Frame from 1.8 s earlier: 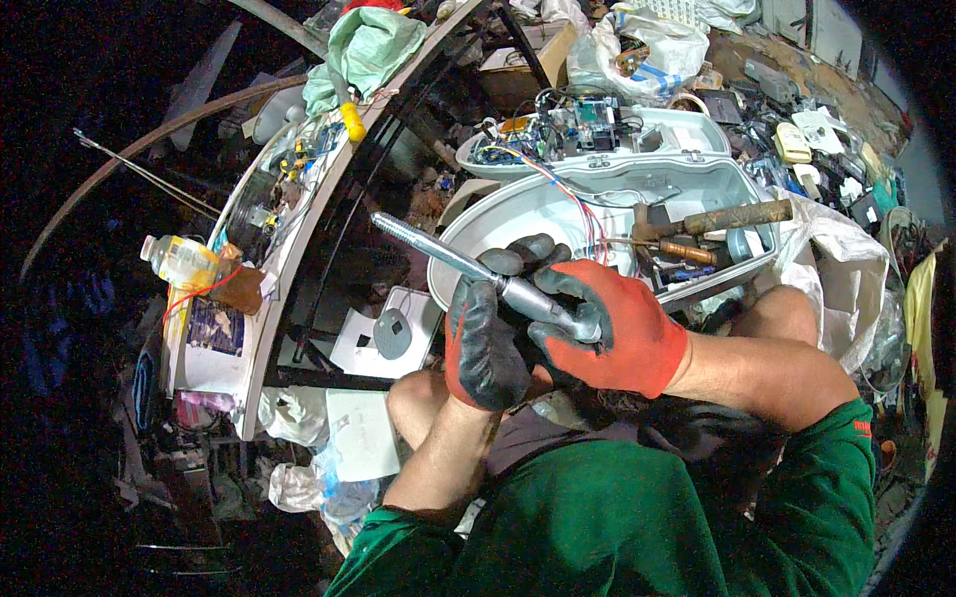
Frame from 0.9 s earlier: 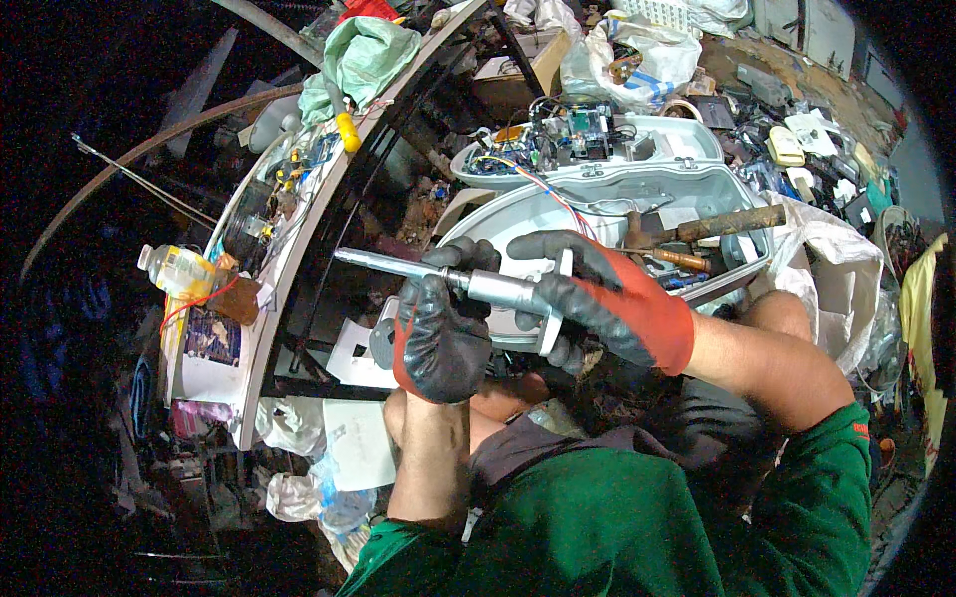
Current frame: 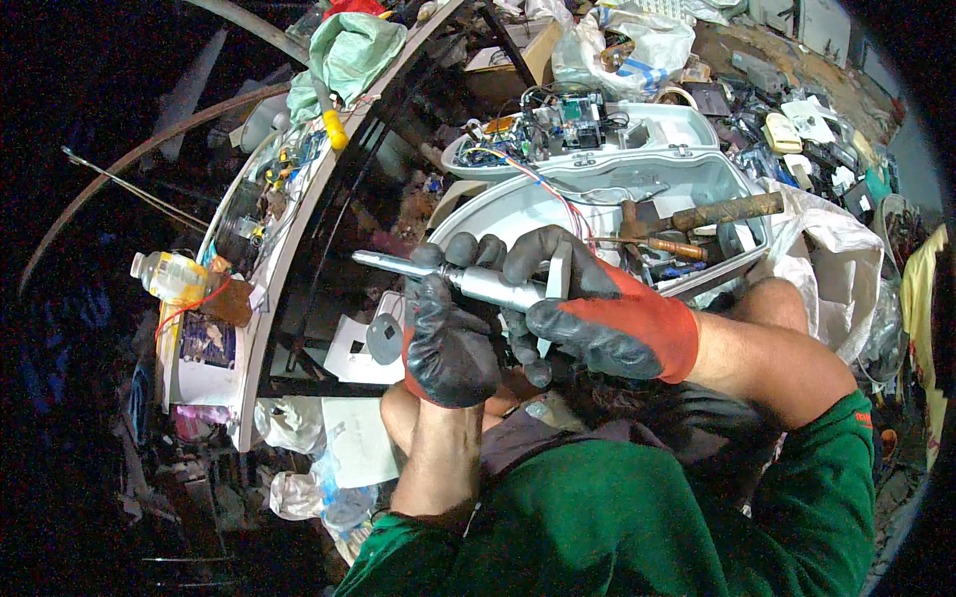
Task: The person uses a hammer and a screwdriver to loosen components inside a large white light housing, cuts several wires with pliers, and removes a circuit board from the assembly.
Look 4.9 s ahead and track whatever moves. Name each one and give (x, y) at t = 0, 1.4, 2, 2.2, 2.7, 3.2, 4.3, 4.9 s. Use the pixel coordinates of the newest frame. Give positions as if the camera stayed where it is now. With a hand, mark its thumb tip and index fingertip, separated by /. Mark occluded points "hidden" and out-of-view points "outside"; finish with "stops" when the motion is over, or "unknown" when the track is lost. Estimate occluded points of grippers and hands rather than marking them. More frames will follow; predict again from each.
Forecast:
silver metal shaft with end plate: (466, 281) (485, 287) (468, 306) (475, 306) (468, 307) (466, 298) (454, 307) (467, 302)
left hand: (423, 283)/(426, 247) (461, 309)/(449, 265) (389, 257)/(399, 259) (397, 257)/(408, 266) (381, 259)/(396, 270) (400, 269)/(407, 278) (330, 275)/(365, 307) (395, 267)/(422, 267)
right hand: (539, 312)/(516, 282) (563, 249)/(549, 249) (514, 349)/(486, 309) (512, 359)/(484, 324) (506, 359)/(483, 311) (504, 345)/(482, 304) (520, 329)/(493, 303) (508, 366)/(476, 286)

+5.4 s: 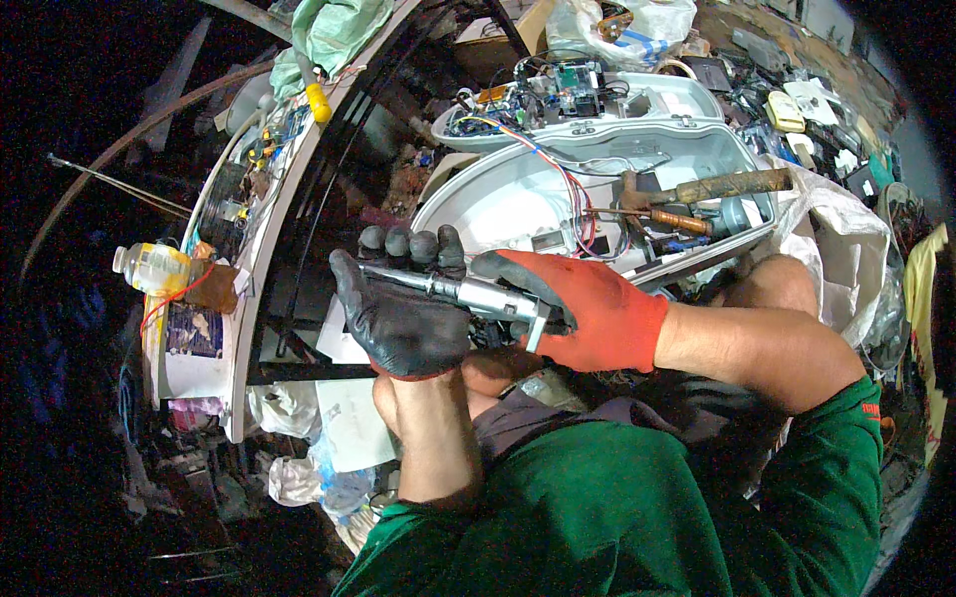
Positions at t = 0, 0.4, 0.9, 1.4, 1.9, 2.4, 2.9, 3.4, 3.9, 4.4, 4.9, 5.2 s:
silver metal shaft with end plate: (460, 291) (451, 281) (453, 256) (315, 206) (292, 238) (365, 329) hidden hidden hidden hidden hidden hidden
wooden-handled screwdriver: (663, 218) (663, 218) (663, 218) (663, 218) (663, 218) (663, 218) (663, 218) (663, 218) (663, 218) (663, 218) (588, 197) (553, 225)
multicolored wire bundle: (572, 185) (572, 185) (572, 185) (572, 185) (572, 185) (572, 185) (572, 185) (572, 185) (578, 202) (580, 196) (569, 206) (569, 206)
left hand: (336, 260)/(373, 243) (438, 263)/(462, 217) (469, 276)/(468, 214) (346, 217)/(344, 191) (298, 253)/(281, 234) (375, 334)/(365, 322) (480, 333)/(465, 328) (349, 290)/(361, 286) (465, 270)/(476, 245) (463, 243)/(468, 235) (475, 224)/(473, 187) (490, 208)/(502, 166)
right hand: (535, 337)/(494, 253) (541, 329)/(503, 244) (538, 316)/(503, 252) (546, 295)/(514, 248) (567, 320)/(538, 267) (601, 260)/(580, 225) (610, 209)/(602, 194) (665, 219)/(656, 201) (648, 243)/(625, 206) (649, 236)/(633, 206) (590, 207)/(587, 191) (515, 194)/(513, 192)

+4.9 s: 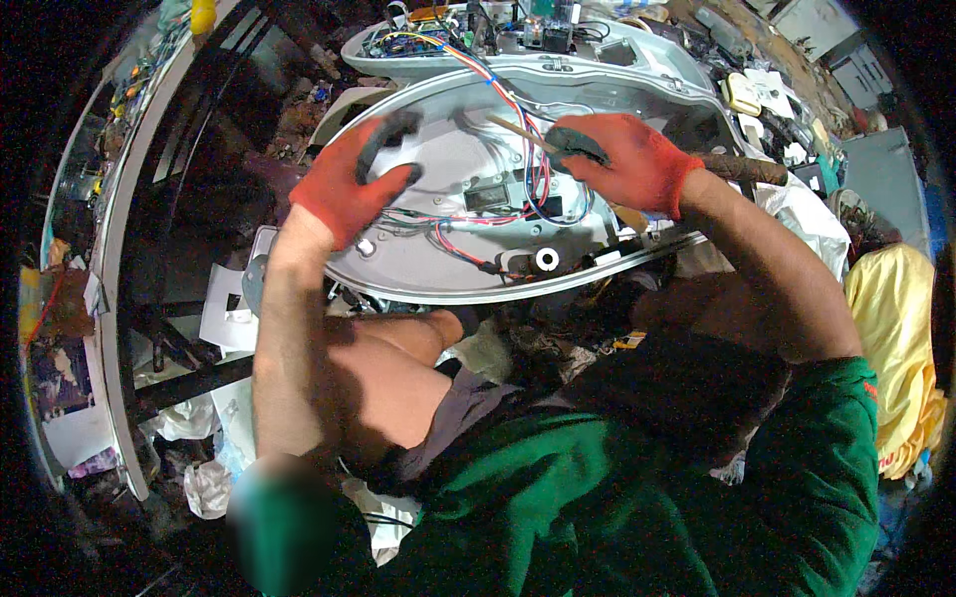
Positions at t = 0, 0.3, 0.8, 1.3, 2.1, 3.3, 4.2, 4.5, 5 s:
wooden-handled screwdriver: (559, 148) (530, 185) (488, 151) (530, 121) (528, 120) (535, 124) (536, 126) (530, 124) (522, 122)
multicolored wire bundle: (535, 157) (535, 157) (515, 205) (505, 193) (496, 186) stops
left hand: (401, 172)/(402, 120) (438, 151)/(474, 90) (358, 179)/(368, 150) (347, 215)/(358, 203) (350, 221)/(353, 214) (344, 219)/(345, 206) (344, 221)/(340, 213) (343, 221)/(350, 213) (357, 220)/(351, 208)
right hand: (568, 163)/(560, 141) (485, 134)/(474, 130) (520, 165)/(487, 136) (579, 143)/(548, 126) (583, 146)/(562, 134) (596, 132)/(570, 126) (603, 138)/(580, 133) (607, 135)/(592, 138) (576, 132)/(550, 121)

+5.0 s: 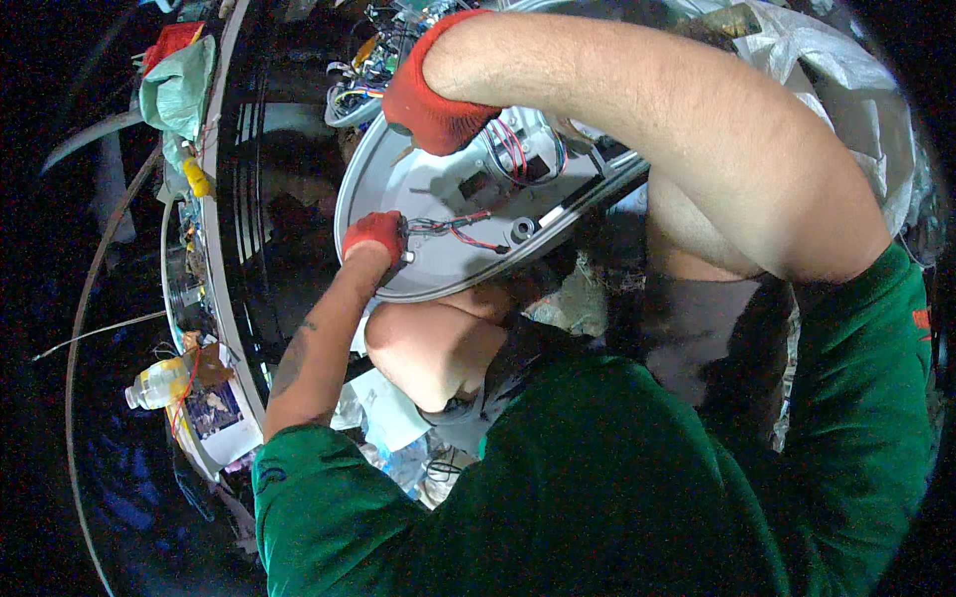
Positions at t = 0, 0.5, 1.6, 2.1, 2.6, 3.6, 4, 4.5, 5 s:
wooden-handled screwdriver: (406, 149) (409, 127) (472, 139) (496, 137) (480, 158) (499, 176) stops
multicolored wire bundle: (512, 152) (519, 146) (523, 146) (502, 112) (485, 98) (476, 61) stops
left hand: (401, 237)/(394, 229) (408, 232)/(392, 220) (406, 230)/(399, 221) (407, 225)/(403, 216) (402, 222)/(398, 216) (384, 152)/(367, 153) stops
right hand: (444, 132)/(442, 123) (446, 115)/(431, 108) (473, 149)/(484, 123) (495, 148)/(498, 128) (493, 167)/(475, 141) (356, 88)/(353, 74) (361, 86)/(350, 90) (363, 83)/(356, 94) (355, 79)/(346, 92)

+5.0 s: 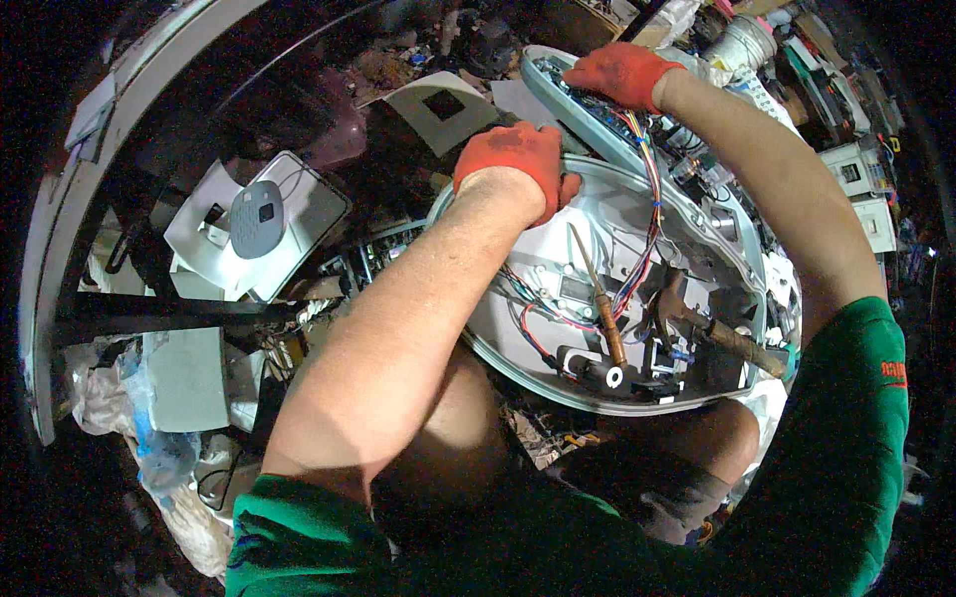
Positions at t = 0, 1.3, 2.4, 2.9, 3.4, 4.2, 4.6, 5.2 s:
multicolored wire bundle: (654, 216) (637, 205) (640, 212) (643, 212) (647, 210) (646, 205) (652, 212) (643, 169)
left hand: (572, 181)/(543, 149) (616, 169)/(591, 133) (635, 208)/(625, 157) (621, 210)/(627, 162) (629, 215)/(633, 164) (629, 220)/(637, 162) (620, 219)/(632, 171) (616, 204)/(624, 167)
right hand: (597, 88)/(570, 76) (682, 199)/(714, 164) (680, 145)/(699, 112) (609, 122)/(600, 96) (620, 92)/(617, 77) (615, 113)/(611, 88) (620, 101)/(620, 87) (639, 43)/(647, 28)

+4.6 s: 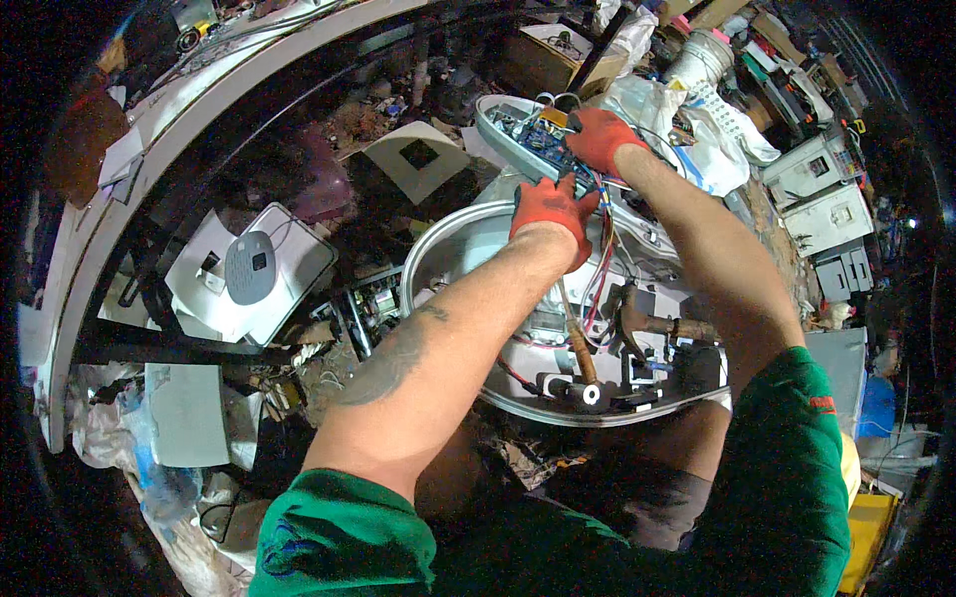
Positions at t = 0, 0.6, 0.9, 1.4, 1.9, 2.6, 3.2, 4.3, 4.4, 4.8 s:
multicolored wire bundle: (608, 236) (593, 198) (603, 220) (612, 229) (616, 200) (611, 233) (600, 227) (616, 217) stops
right hand: (570, 137)/(570, 123) (580, 81)/(589, 65) (578, 134)/(592, 122) (572, 147)/(579, 137) (640, 99)/(640, 104) (583, 152)/(587, 143) (604, 158)/(581, 129) (632, 133)/(631, 127) (618, 135)/(613, 125) (642, 163)/(642, 146)

